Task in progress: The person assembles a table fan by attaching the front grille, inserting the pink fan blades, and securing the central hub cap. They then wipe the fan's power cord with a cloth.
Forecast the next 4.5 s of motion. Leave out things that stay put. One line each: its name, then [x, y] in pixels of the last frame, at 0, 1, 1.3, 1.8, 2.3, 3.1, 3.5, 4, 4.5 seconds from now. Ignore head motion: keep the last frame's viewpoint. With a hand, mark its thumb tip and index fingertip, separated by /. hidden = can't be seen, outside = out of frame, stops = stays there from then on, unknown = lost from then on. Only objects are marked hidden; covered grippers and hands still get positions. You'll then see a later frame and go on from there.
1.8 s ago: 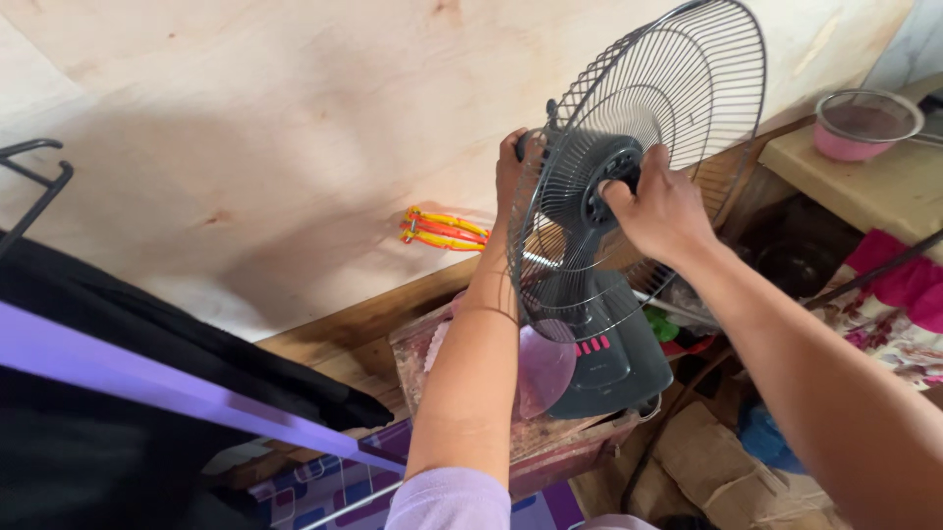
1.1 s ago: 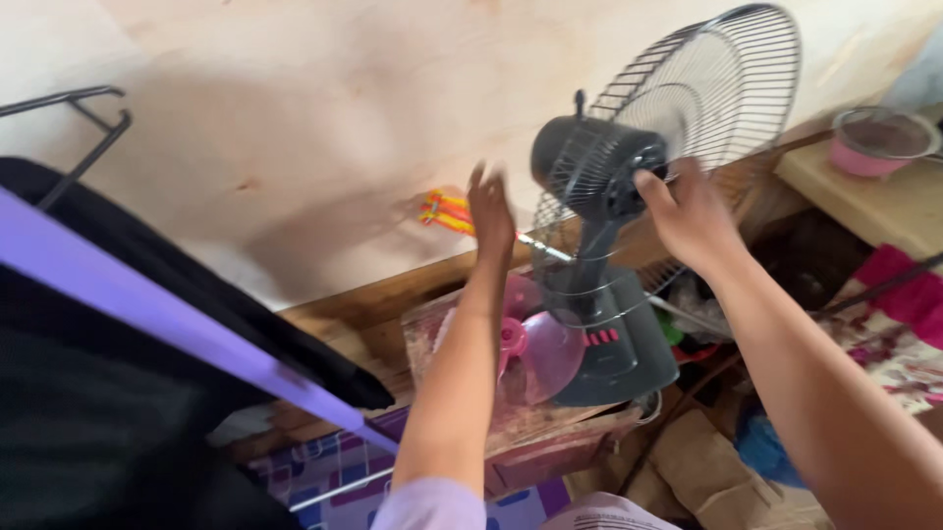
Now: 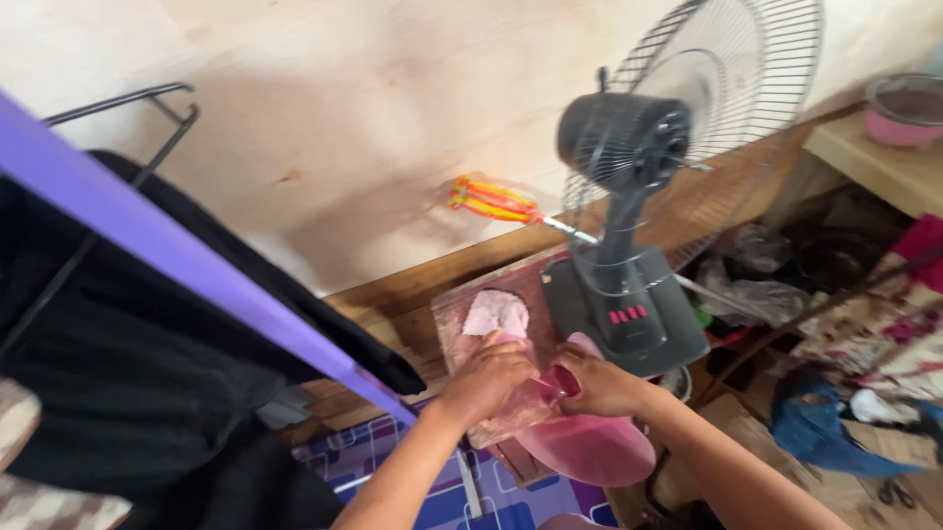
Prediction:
dark gray table fan with wire grille: [638, 162] [638, 162] [638, 162] [617, 181] [559, 228] [581, 218] [593, 219] [590, 215] [593, 210]
pink three-blade fan propeller: [554, 386] [788, 180] [781, 166] [774, 159] [735, 175] [758, 134] [748, 127] [731, 139] [688, 149]
left hand: [519, 384]/[535, 377] [552, 150]/[557, 149] [606, 213]/[607, 197] [639, 224]/[625, 201] [573, 242]/[547, 230] [583, 249]/[562, 240] [512, 238]/[494, 212] [514, 233]/[493, 209] [521, 225]/[491, 202]
right hand: [560, 412]/[558, 366] [732, 216]/[758, 173] [739, 188]/[737, 165] [732, 193]/[729, 167] [704, 201]/[692, 172] [737, 130]/[699, 112] [736, 122]/[689, 116] [714, 119]/[686, 126] [686, 170]/[657, 154]

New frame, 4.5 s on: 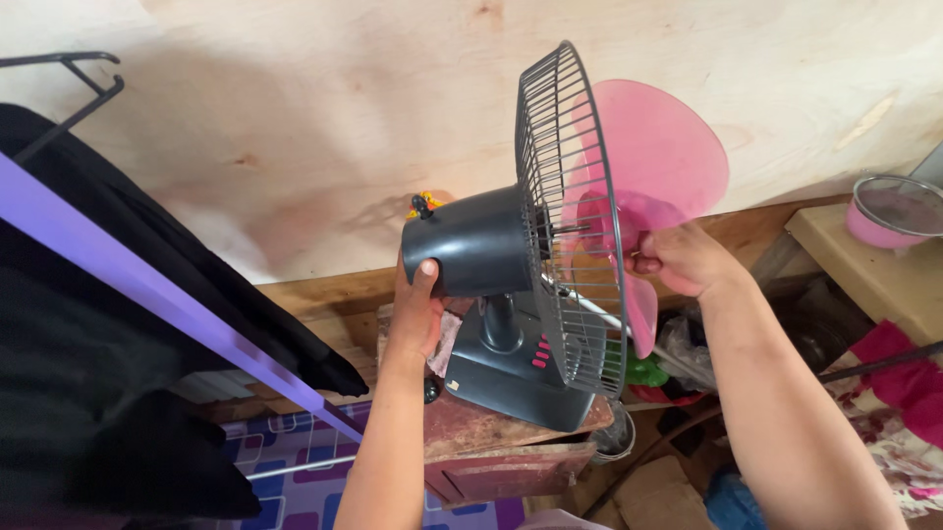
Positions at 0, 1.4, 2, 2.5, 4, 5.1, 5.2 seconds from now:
pink three-blade fan propeller: [611, 225] [584, 216] [592, 215] [603, 226] [591, 209] [580, 217] [580, 217]
left hand: [429, 263]/[425, 229] [452, 261]/[419, 222] [447, 263]/[419, 225] [414, 227]/[421, 200] [445, 221]/[436, 205] stops
right hand: [624, 243]/[602, 219] [613, 198]/[590, 211] [614, 222]/[598, 215] [703, 130]/[653, 127] [607, 151]/[579, 154] [725, 107]/[708, 89] [727, 100]/[707, 84]

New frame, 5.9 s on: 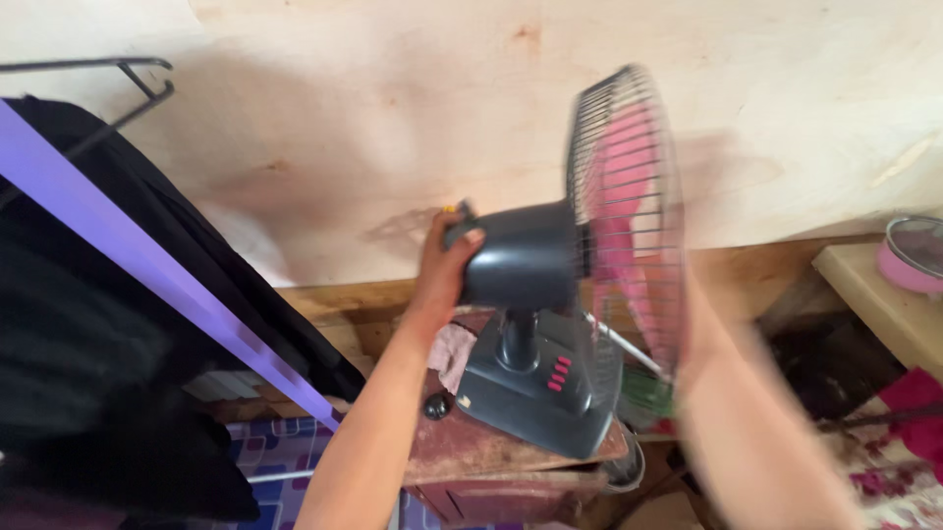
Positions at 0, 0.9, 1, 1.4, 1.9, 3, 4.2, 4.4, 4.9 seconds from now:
dark gray table fan with wire grille: [545, 272] [521, 273] [518, 267] [514, 251] [554, 251] [553, 273] [544, 270] stops
pink three-blade fan propeller: [616, 247] [605, 251] [605, 248] [603, 234] [632, 250] [586, 291] [578, 285] [586, 292] [576, 287]
left hand: [477, 235]/[468, 222] [460, 234]/[462, 218] [458, 234]/[461, 218] [455, 229]/[452, 220] [485, 225]/[476, 216] [470, 194]/[489, 198] [480, 176]/[481, 198] [480, 177]/[480, 200] [476, 173]/[473, 202]
right hand: [691, 142]/[682, 122] [626, 288]/[609, 236] [625, 293]/[599, 252] [621, 275]/[606, 281] [657, 296]/[637, 262] [560, 335]/[615, 270] [552, 321]/[609, 252] [563, 329]/[600, 275] [556, 354]/[580, 311]

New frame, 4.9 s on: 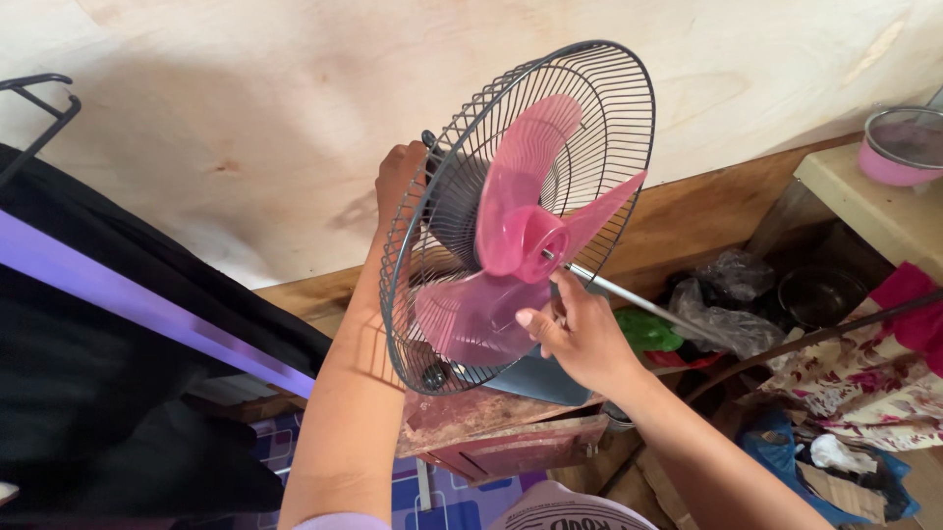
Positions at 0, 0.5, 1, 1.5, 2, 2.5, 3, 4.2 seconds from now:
dark gray table fan with wire grille: [486, 233] [489, 232] [505, 223] [499, 230] [505, 225] [518, 218] [483, 229] [483, 229]
pink three-blade fan propeller: [532, 244] [533, 241] [543, 233] [539, 239] [536, 233] [550, 239] [525, 237] [525, 237]
round black hub cap: [435, 375] [435, 375] [435, 375] [435, 375] [435, 375] [435, 375] hidden [574, 253]
left hand: [417, 143]/[422, 173] [423, 141]/[426, 177] [434, 130]/[442, 142] [421, 136]/[432, 154] [419, 138]/[431, 157] [433, 124]/[448, 123] [446, 375]/[433, 341] [578, 394]/[567, 372]
right hand: [521, 316]/[542, 268] [515, 281]/[544, 194] [526, 265]/[559, 186] [528, 282]/[545, 197] [514, 270]/[546, 200] [533, 274]/[574, 205] [517, 290]/[556, 220] [562, 307]/[573, 277]

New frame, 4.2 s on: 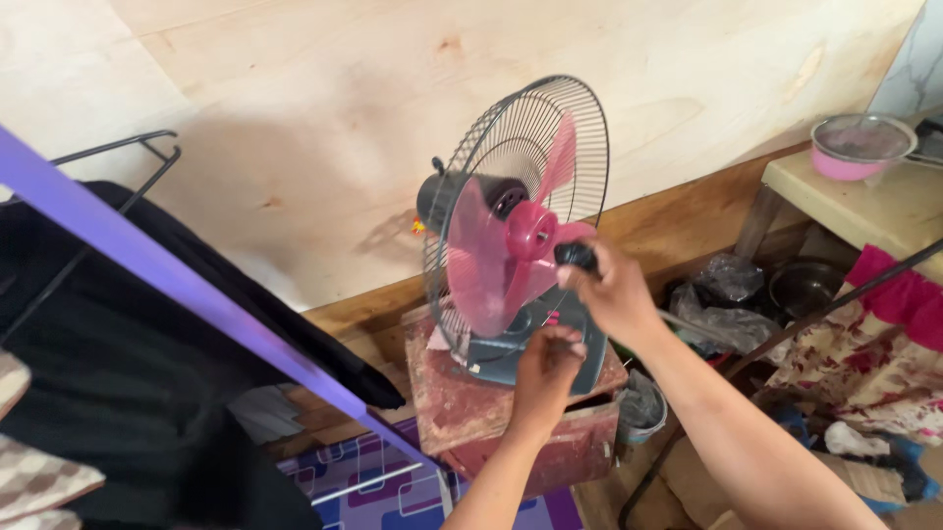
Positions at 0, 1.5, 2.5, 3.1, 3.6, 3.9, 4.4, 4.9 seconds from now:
round black hub cap: [575, 256] [550, 250] stops
left hand: [582, 342]/[573, 331] [523, 290]/[500, 249] [501, 258]/[497, 269] stops
right hand: [562, 274]/[569, 253] [539, 269]/[560, 227] [544, 254]/[566, 232] [537, 263]/[556, 226] [547, 233]/[560, 242] [539, 264]/[559, 228] [554, 249]/[562, 225] [557, 263]/[556, 230]

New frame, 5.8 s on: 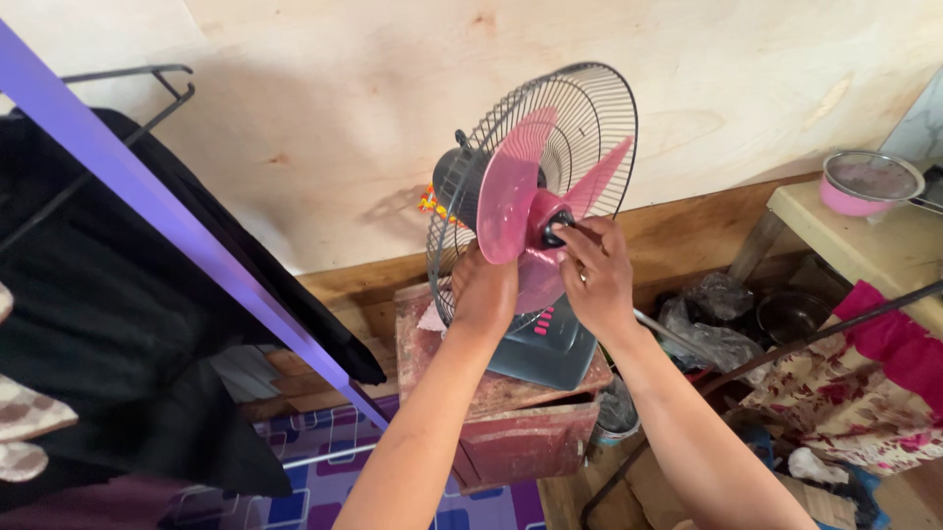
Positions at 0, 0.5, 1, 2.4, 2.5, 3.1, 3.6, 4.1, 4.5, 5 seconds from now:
left hand: [507, 237]/[504, 249] [505, 240]/[498, 247] [504, 237]/[500, 245] [505, 237]/[502, 242] [506, 239]/[506, 241] [508, 258]/[512, 244] [513, 260]/[514, 246] [530, 327]/[525, 295] [517, 342]/[471, 319] [460, 289]/[457, 282]
right hand: [561, 254]/[561, 231] [573, 238]/[584, 226] [561, 235]/[575, 236] [556, 219]/[557, 245] [555, 223]/[567, 248] [550, 237]/[568, 246] [555, 242]/[574, 246] [642, 231]/[639, 241] [539, 310]/[533, 295] [495, 277]/[493, 260]

